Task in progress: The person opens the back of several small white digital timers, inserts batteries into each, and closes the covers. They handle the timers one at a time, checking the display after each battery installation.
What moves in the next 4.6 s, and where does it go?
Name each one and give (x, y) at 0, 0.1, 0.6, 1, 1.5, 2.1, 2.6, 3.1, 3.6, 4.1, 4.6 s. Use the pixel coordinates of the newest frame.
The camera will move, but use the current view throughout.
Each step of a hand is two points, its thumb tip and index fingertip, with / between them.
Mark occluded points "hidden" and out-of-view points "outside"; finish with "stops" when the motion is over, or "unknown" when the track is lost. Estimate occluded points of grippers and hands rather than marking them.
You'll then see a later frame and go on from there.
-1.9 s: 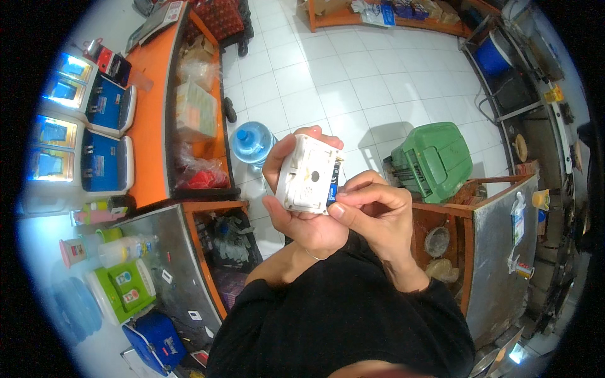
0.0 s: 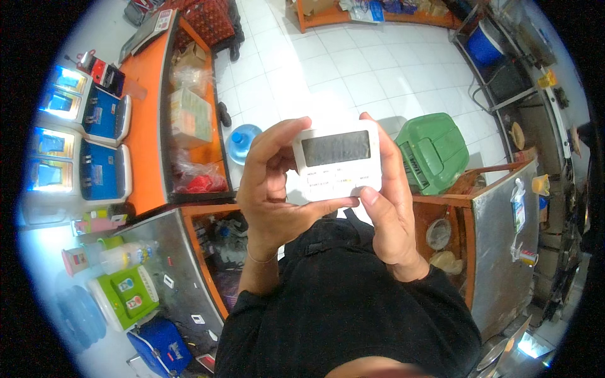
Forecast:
large white digital timer: (337, 162) (337, 163) (340, 169) (345, 170) (347, 172) (351, 169) (352, 176) (313, 162) (273, 129) (258, 23) outside
left hand: (350, 198)/(301, 121) (350, 202)/(299, 124) (352, 207)/(302, 133) (356, 210)/(307, 134) (350, 206)/(303, 134) (357, 197)/(311, 135) (359, 205)/(312, 139) (319, 184)/(286, 141) (282, 144)/(257, 120) (252, 30)/(272, 26) outside
right hand: (360, 189)/(370, 119) (365, 189)/(367, 122) (366, 194)/(360, 132) (368, 197)/(367, 134) (346, 207)/(372, 135) (342, 201)/(365, 138) (347, 204)/(367, 145) (316, 169)/(319, 148) (278, 127)/(281, 122) (254, 27)/(250, 23) outside

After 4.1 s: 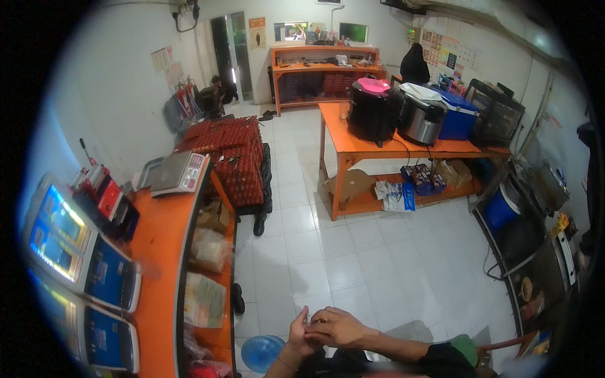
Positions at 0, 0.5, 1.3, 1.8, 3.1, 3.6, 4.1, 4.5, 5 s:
large white digital timer: (317, 316) (308, 195) (291, 105) (287, 84) (313, 62) (316, 59) (319, 62) (320, 65) (319, 68)
left hand: (303, 308)/(329, 316) (310, 204)/(318, 201) (279, 117)/(285, 115) (283, 88)/(291, 87) (310, 65)/(316, 64) (313, 61)/(318, 61) (319, 63)/(320, 66) (321, 67)/(318, 67) (321, 70)/(317, 70)
right hand: (314, 338)/(310, 330) (311, 205)/(310, 202) (276, 108)/(277, 110) (293, 76)/(292, 76) (325, 58)/(325, 59) (326, 45)/(326, 45) (321, 40)/(322, 39) stops

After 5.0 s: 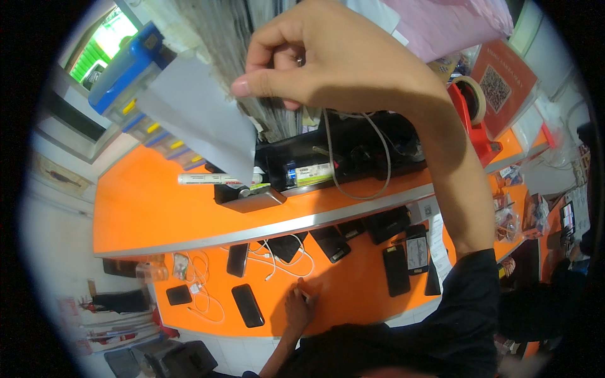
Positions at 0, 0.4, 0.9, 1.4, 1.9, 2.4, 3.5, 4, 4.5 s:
large white digital timer: (304, 298) (309, 295) (315, 289) (314, 287) (313, 286) (315, 296) stops
blue and black battery: (300, 61) (436, 72) hidden hidden hidden hidden hidden hidden hidden
thick stack of papers: (241, 52) (258, 49) (222, 52) (215, 52) (229, 44) (258, 45) (292, 53) outside outside
red-handled rubber stamp: (216, 125) (216, 125) (216, 125) (216, 125) (216, 125) (216, 125) (216, 125) (216, 125) (243, 120)
left hand: (316, 297)/(298, 283) (317, 291)/(303, 286) (322, 286)/(308, 276) (320, 289)/(308, 277) (330, 289)/(309, 278) (300, 105)/(182, 41) (241, 65)/(216, 12) (144, 76)/(147, 58) (121, 120)/(112, 100)
right hand: (256, 82)/(286, 97) (363, 75)/(376, 74) (348, 31)/(353, 37) (339, 63)/(334, 15) (348, 47)/(343, 11) (327, 58)/(319, 6) (383, 144)/(378, 118) (237, 144)/(212, 117) (245, 124)/(253, 100)

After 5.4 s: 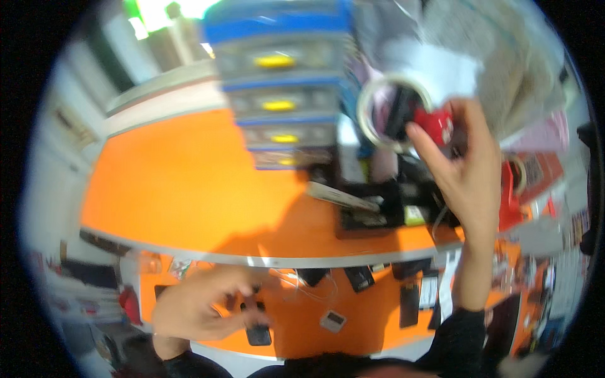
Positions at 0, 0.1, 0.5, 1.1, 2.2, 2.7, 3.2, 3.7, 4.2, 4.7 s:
large white digital timer: (333, 321) (333, 321) (333, 321) (333, 321) (264, 377) outside outside outside outside outside
red-handled rubber stamp: (430, 125) (418, 128) (397, 135) (386, 173) (386, 173) hidden hidden hidden hidden hidden
white tape roll: (394, 112) (382, 120) (370, 129) hidden (328, 105) hidden hidden hidden hidden hidden
left hand: (263, 311)/(267, 285) (260, 349)/(265, 327) (255, 372)/(254, 350) (312, 356)/(293, 346) (264, 375)/(252, 367) outside outside outside outside outside
right hand: (418, 136)/(446, 119) (407, 144)/(432, 119) (394, 148)/(410, 123) (422, 253)/(425, 224) (314, 357)/(312, 353) outside outside outside unknown

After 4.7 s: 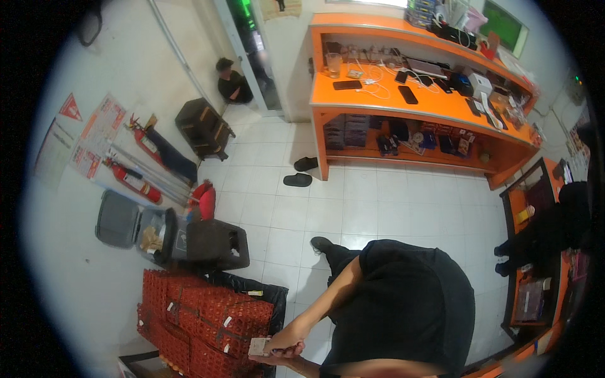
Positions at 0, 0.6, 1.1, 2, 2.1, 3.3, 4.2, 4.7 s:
large white digital timer: (260, 347) (335, 309) (396, 232) outside outside hidden hidden hidden
left hand: (257, 347)/(248, 347) (329, 304)/(310, 315) (372, 258)/(371, 243) outside outside unknown
right hand: (260, 351)/(271, 342) (333, 296)/(348, 301) (391, 224)/(392, 238) outside outside outside unknown

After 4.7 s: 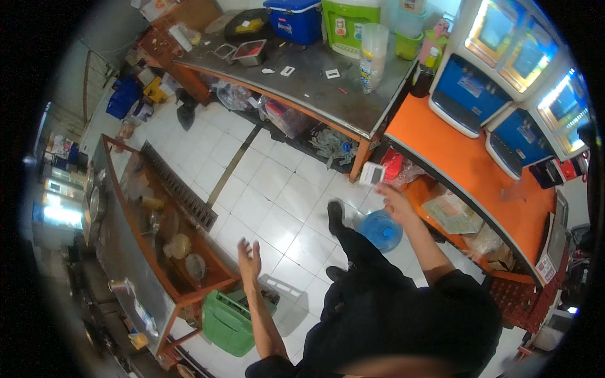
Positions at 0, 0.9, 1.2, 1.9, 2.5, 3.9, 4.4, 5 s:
large white digital timer: (372, 175) (376, 104) stops
blue and black battery: hidden hidden hidden (264, 62) (226, 128) hidden hidden hidden
small square white digital timer: (287, 71) (287, 71) (289, 73) (274, 24) (227, 83) (291, 56) (281, 32) (263, 23)
left hand: (257, 245)/(245, 240) (285, 88)/(288, 76) (287, 86)/(295, 76) (280, 53)/(286, 21) (243, 117)/(246, 76) (289, 75)/(307, 60) (292, 37)/(302, 52) (273, 32)/(283, 46)
right hand: (379, 188)/(379, 187) (390, 138)/(398, 149) (353, 177)/(354, 187) (272, 53)/(283, 55) (238, 110)/(245, 120) (294, 83)/(299, 87) (294, 77)/(292, 78) (275, 74)/(264, 80)

